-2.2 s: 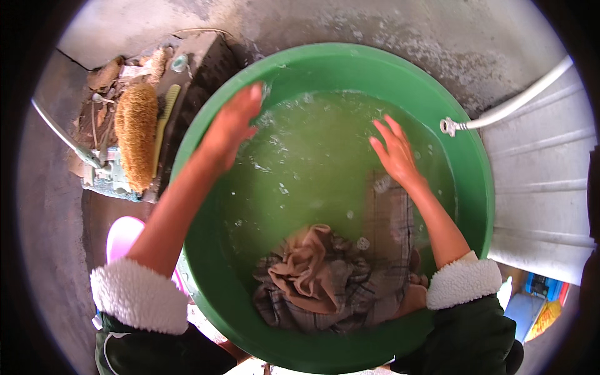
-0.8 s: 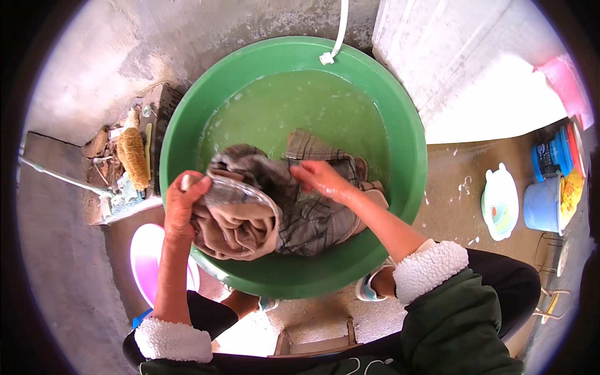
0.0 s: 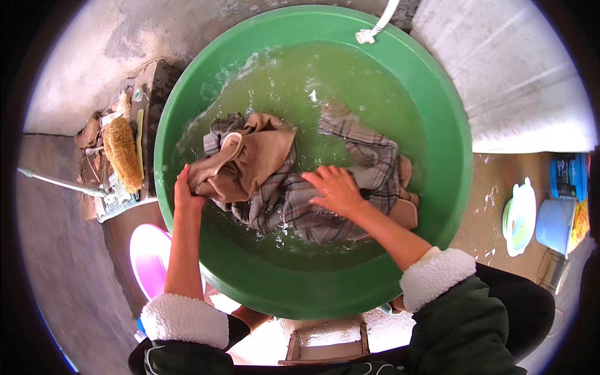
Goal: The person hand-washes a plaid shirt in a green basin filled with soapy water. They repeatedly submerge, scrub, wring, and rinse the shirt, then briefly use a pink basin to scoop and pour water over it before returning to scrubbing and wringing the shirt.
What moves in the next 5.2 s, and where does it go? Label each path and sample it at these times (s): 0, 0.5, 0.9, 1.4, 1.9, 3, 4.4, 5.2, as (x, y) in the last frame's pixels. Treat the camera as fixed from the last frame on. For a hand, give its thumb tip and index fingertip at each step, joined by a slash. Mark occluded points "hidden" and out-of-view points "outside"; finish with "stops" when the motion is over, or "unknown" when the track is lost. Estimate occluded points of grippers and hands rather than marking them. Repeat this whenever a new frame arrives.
plaid shirt with tan lining: (286, 183) (310, 178) (301, 182) (287, 173) (292, 162) (320, 210) (323, 211) (323, 218)
left hand: (188, 164)/(196, 162) (300, 225)/(279, 186) (193, 197)/(196, 190) (188, 213)/(180, 205) (287, 215)/(268, 177) (294, 173)/(282, 148) (286, 183)/(283, 170) (292, 213)/(283, 202)
right hand: (313, 205)/(306, 174) (365, 167)/(353, 153) (383, 150)/(374, 136) (380, 129)/(372, 119) (324, 146)/(339, 143) (320, 155)/(319, 140) (357, 208)/(353, 185) (370, 199)/(365, 178)

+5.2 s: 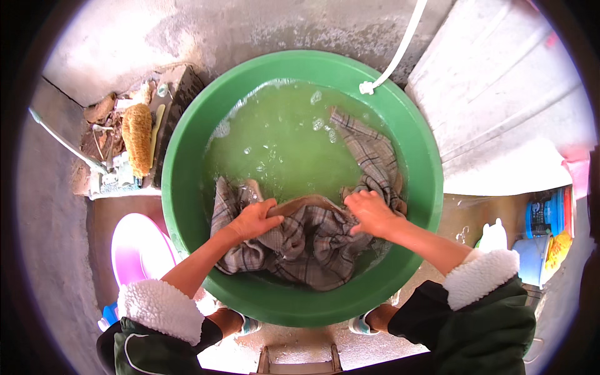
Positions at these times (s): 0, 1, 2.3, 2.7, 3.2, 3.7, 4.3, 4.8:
plaid shirt with tan lining: (309, 236) (306, 187) (223, 199) (231, 220) (222, 217) (225, 236) (283, 229) (301, 217)
right hand: (352, 225)/(349, 206) (505, 26)/outside (329, 228)/(324, 197) (339, 96)/(333, 74) (305, 239)/(301, 223) (378, 118)/(363, 117) (340, 174)/(347, 160) (310, 207)/(316, 177)

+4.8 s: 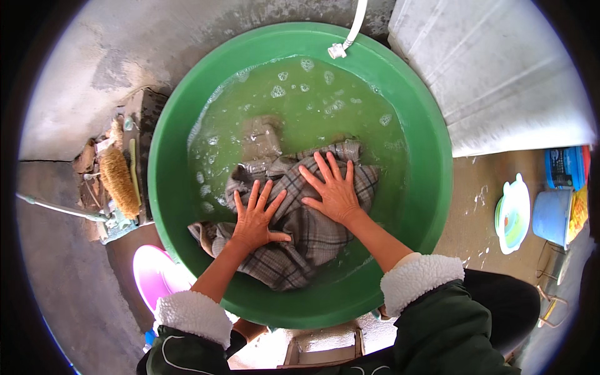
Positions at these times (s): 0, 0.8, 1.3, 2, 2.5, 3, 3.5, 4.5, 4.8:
plaid shirt with tan lining: (295, 214) (304, 208) (305, 207) (297, 233) (295, 226) (300, 222) (295, 233) (293, 233) (296, 224)
left hand: (291, 240)/(284, 190) (310, 228)/(282, 203) (276, 161)/(264, 147) (262, 189)/(268, 198) (289, 196)/(290, 205) (288, 165)/(283, 170) (293, 219)/(289, 218) (287, 218)/(282, 210) (273, 179)/(275, 183)
right hand: (304, 201)/(302, 168) (324, 169)/(343, 130) (348, 117)/(360, 114) (301, 197)/(308, 187) (306, 203)/(312, 192) (320, 162)/(328, 172) (300, 216)/(306, 214) (293, 211)/(300, 207) (281, 175)/(290, 176)

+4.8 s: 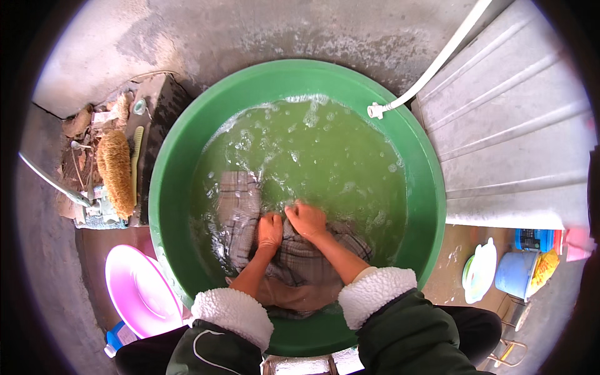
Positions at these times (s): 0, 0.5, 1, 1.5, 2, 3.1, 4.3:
left hand: (278, 211)/(277, 213) (296, 257)/(291, 251) (280, 211)/(278, 218) (299, 261)/(296, 256) (287, 229)/(285, 233) (284, 220)/(280, 232) (283, 208)/(277, 210)
right hand: (288, 209)/(294, 211) (298, 267)/(303, 256) (294, 206)/(301, 206) (311, 251)/(318, 243) (295, 222)/(301, 222) (289, 204)/(296, 209) (294, 203)/(299, 207)

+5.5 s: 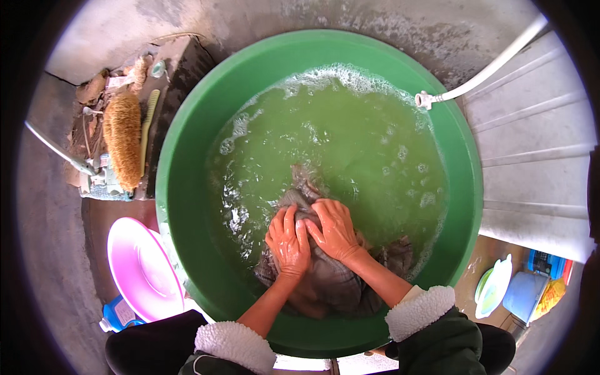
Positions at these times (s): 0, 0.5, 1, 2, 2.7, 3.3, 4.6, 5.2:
plaid shirt with tan lining: (323, 262) (312, 253) (323, 265) (325, 271) (317, 261) (319, 250) (472, 326) (441, 311)
left hand: (300, 221)/(290, 206) (295, 196)/(286, 187) (307, 256)/(304, 243) (303, 253)/(299, 241) (269, 213)/(270, 211) (273, 227)/(256, 221) (299, 273)/(296, 255) (373, 315)/(351, 268)
right hand: (307, 222)/(315, 207) (301, 176)/(311, 187) (309, 262)/(310, 242) (311, 267)/(312, 256) (316, 222)/(327, 218) (323, 277)/(329, 276) unknown

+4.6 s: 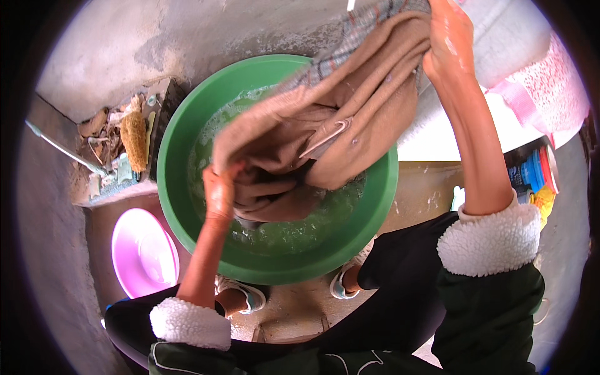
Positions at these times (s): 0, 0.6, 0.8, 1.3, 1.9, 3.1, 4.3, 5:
plaid shirt with tan lining: (323, 127) (310, 138) (290, 166) (286, 167) (284, 168) (261, 167) (286, 197) (280, 200)
left hand: (240, 164)/(239, 161) (247, 117)/(239, 109) (267, 162)/(251, 125) (291, 207)/(280, 178) (265, 186)/(265, 176) (202, 137)/(233, 135) (263, 157)/(262, 167) (258, 189)/(257, 193)
right hand: outside (387, 19)/(387, 30) (332, 114)/(340, 102) (289, 202)/(287, 176) (284, 200)/(292, 181) (313, 118)/(278, 121) (280, 139)/(290, 142) (266, 192)/(273, 192)

